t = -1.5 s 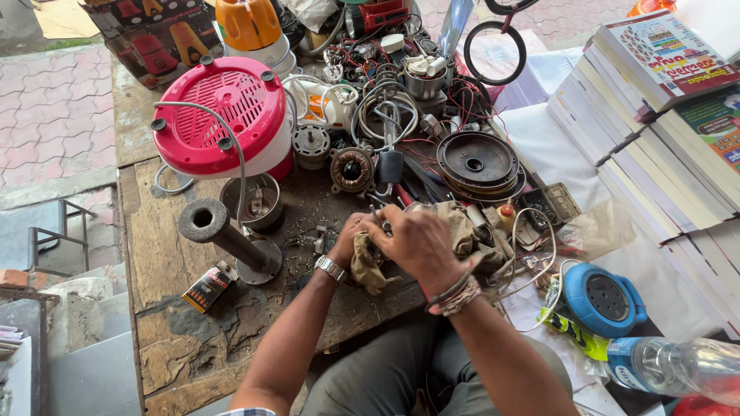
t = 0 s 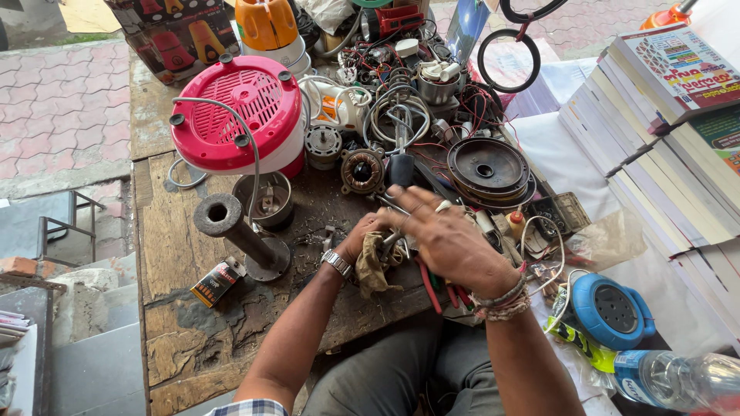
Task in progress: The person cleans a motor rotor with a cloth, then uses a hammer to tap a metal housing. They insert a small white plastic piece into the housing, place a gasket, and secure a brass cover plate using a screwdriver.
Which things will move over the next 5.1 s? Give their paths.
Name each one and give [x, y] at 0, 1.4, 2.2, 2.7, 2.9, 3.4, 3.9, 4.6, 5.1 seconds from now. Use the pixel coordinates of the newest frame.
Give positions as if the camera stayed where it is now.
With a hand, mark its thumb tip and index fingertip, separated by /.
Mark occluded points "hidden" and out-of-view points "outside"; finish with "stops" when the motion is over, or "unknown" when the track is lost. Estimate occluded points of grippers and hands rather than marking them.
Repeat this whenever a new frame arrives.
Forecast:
olive-khaki cloth: [372, 262] [373, 266] [370, 265] [372, 263] [370, 264] [365, 265] [340, 231] [266, 295] [266, 295]
metal bearing puller: [393, 225] [395, 215] [389, 224] [394, 221] [395, 220] [388, 224] [381, 227] [415, 218] [426, 232]
left hand: [388, 216]/[402, 223] [384, 215]/[396, 227] [383, 221]/[390, 232] [384, 219]/[389, 232] [384, 219]/[387, 232] [376, 219]/[383, 231] [303, 196]/[317, 206] [344, 277]/[330, 251] [367, 267]/[357, 246]
right hand: [406, 232]/[374, 206] [404, 250]/[384, 237] [380, 232]/[398, 235] [407, 245]/[378, 239] [409, 243]/[384, 237] [372, 235]/[390, 233] [380, 212]/[400, 227] [438, 193]/[435, 206] [465, 224]/[477, 222]

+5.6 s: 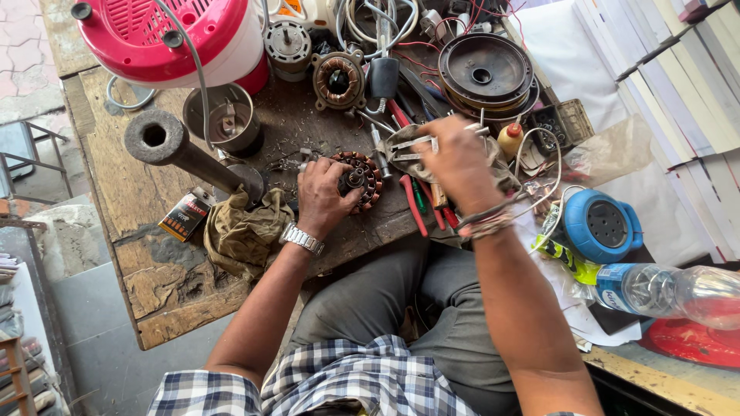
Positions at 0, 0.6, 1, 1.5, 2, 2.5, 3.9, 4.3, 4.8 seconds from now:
small steel ball bearing: [355, 177] [354, 179] [354, 181] [353, 183] [354, 182] [354, 184] hidden [368, 169] [523, 89]
left hand: [359, 191]/[347, 170] [349, 186]/[347, 173] [353, 186]/[346, 168] [359, 192]/[349, 172] [360, 193]/[348, 173] [360, 192]/[349, 173] [361, 192]/[353, 174] [364, 177]/[365, 152] [360, 195]/[338, 153]
right hand: [414, 147]/[423, 130] [350, 181]/[360, 173] [347, 182]/[362, 168] [356, 170]/[361, 177] [353, 173]/[356, 180] [355, 170]/[354, 181] [352, 182]/[364, 176] [360, 178]/[373, 159] [502, 101]/[519, 73]

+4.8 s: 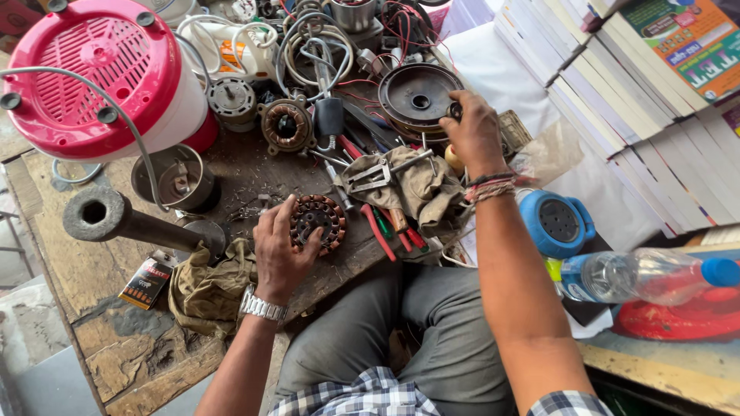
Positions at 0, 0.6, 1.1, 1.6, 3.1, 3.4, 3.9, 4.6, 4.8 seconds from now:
grey-beige rag: [419, 187] [419, 187] [419, 187] [419, 187] [404, 175] [402, 174] [399, 174] stops
metal bearing puller: [382, 173] [382, 173] [378, 171] [366, 172] [336, 206] stops
copper-wound motor rotor with shaft: [316, 224] [315, 229] [302, 229] [302, 229] [303, 232] [301, 234] [302, 227] [281, 192] [285, 189]
small steel ball bearing: [454, 110] [399, 88] stops
left hand: [319, 232]/[290, 195] [319, 238]/[297, 207] [331, 258]/[319, 235] [359, 292]/[359, 269] [300, 237]/[292, 222] [295, 223]/[287, 222] [277, 181]/[276, 193] [263, 204]/[250, 184] [266, 200]/[253, 183]
right hand: [440, 122]/[451, 95] [433, 187]/[448, 148] [405, 164]/[394, 153] [394, 175]/[389, 165] [369, 206]/[375, 187] stops

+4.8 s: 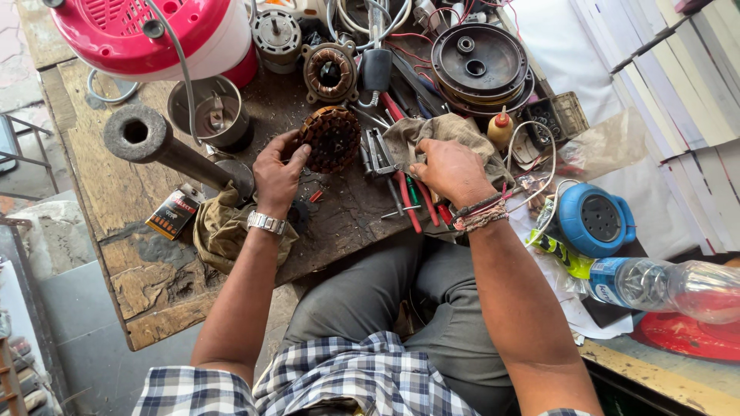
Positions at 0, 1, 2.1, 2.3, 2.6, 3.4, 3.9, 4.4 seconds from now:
grey-beige rag: [445, 138] [441, 139] [441, 141] [442, 141] [441, 140] [420, 153] [424, 156] [381, 141]
copper-wound motor rotor with shaft: [330, 139] [345, 121] [343, 123] [345, 125] [344, 125] [320, 117] stops
left hand: [307, 148]/[295, 128] [355, 147]/[336, 118] [357, 139]/[337, 124] [362, 151]/[335, 119] [359, 157]/[333, 119] [313, 175]/[296, 161] [377, 208]/[367, 188] [326, 155]/[347, 146]
right hand: [413, 170]/[421, 152] [411, 170]/[420, 153] [411, 171]/[418, 153] [411, 172]/[419, 152] [411, 172]/[419, 152] [423, 164]/[430, 134] [451, 140]/[437, 130] [364, 193]/[348, 171]

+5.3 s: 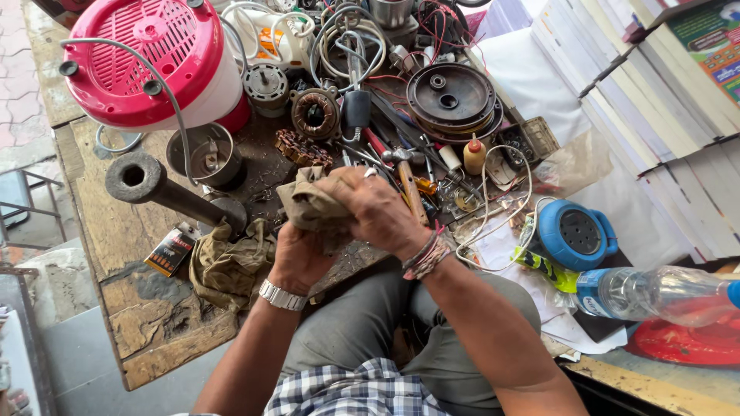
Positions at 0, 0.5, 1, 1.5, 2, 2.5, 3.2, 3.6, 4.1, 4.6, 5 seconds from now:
olive-khaki cloth: [232, 263] [232, 263] [232, 263] [232, 263] [232, 263] [232, 263] [232, 263] [246, 256] [249, 197] [400, 202] [330, 217]
grey-beige rag: [317, 202] [347, 176] [324, 210] [315, 221] [324, 235] [314, 225] [568, 268] [550, 286] [558, 322] stops
left hand: [308, 211]/[328, 199] [317, 198]/[327, 182] [311, 202]/[326, 193] [307, 213]/[324, 209] [306, 221]/[337, 218] [290, 211]/[325, 203] [330, 255]/[326, 239] [275, 293]/[271, 245] [243, 229]/[229, 197] [375, 248]/[359, 209] [324, 204]/[337, 197]
right hand: [341, 217]/[314, 180] [355, 205]/[346, 170] [328, 236]/[331, 224] [315, 250]/[318, 230] [302, 234]/[323, 232] [325, 258]/[307, 213] [572, 291]/[571, 268] [546, 327]/[545, 291] [371, 246]/[382, 187] [401, 206]/[395, 190] [352, 262]/[337, 227]

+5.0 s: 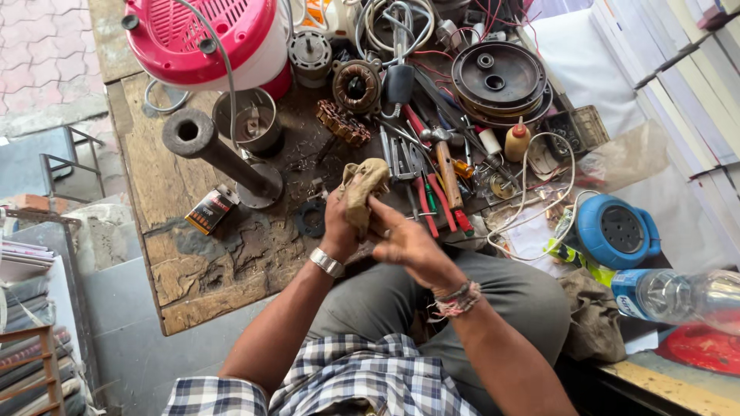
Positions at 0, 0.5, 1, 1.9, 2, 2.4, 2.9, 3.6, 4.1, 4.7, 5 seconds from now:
olive-khaki cloth: [364, 191] [378, 212] [392, 201] [610, 299] stops
small steel ball bearing: [484, 61] [484, 61] [484, 61] [484, 61] [484, 61] [484, 61] [498, 55] [370, 193] [370, 191] [369, 196] [361, 214]
dark round metal housing cover: [497, 76] [497, 76] [497, 76] [497, 76] [497, 76] [517, 67] [514, 66] [370, 216] [364, 212] stops
left hand: [358, 177]/[372, 172] [365, 204]/[383, 206] [357, 211]/[401, 204] [475, 86]/[470, 94] [476, 80]/[471, 88] [494, 83]/[477, 87] [490, 78]/[481, 77] [328, 231]/[322, 221] [324, 220]/[315, 212] stops
right hand: [385, 237]/[371, 201] [386, 193]/[386, 193] [403, 234]/[390, 193] [478, 171]/[481, 160] [482, 183]/[484, 173] [491, 173]/[494, 163] [494, 170]/[498, 161] [473, 176]/[478, 170] [400, 219]/[402, 208] [368, 208]/[371, 202] [367, 223]/[365, 219]

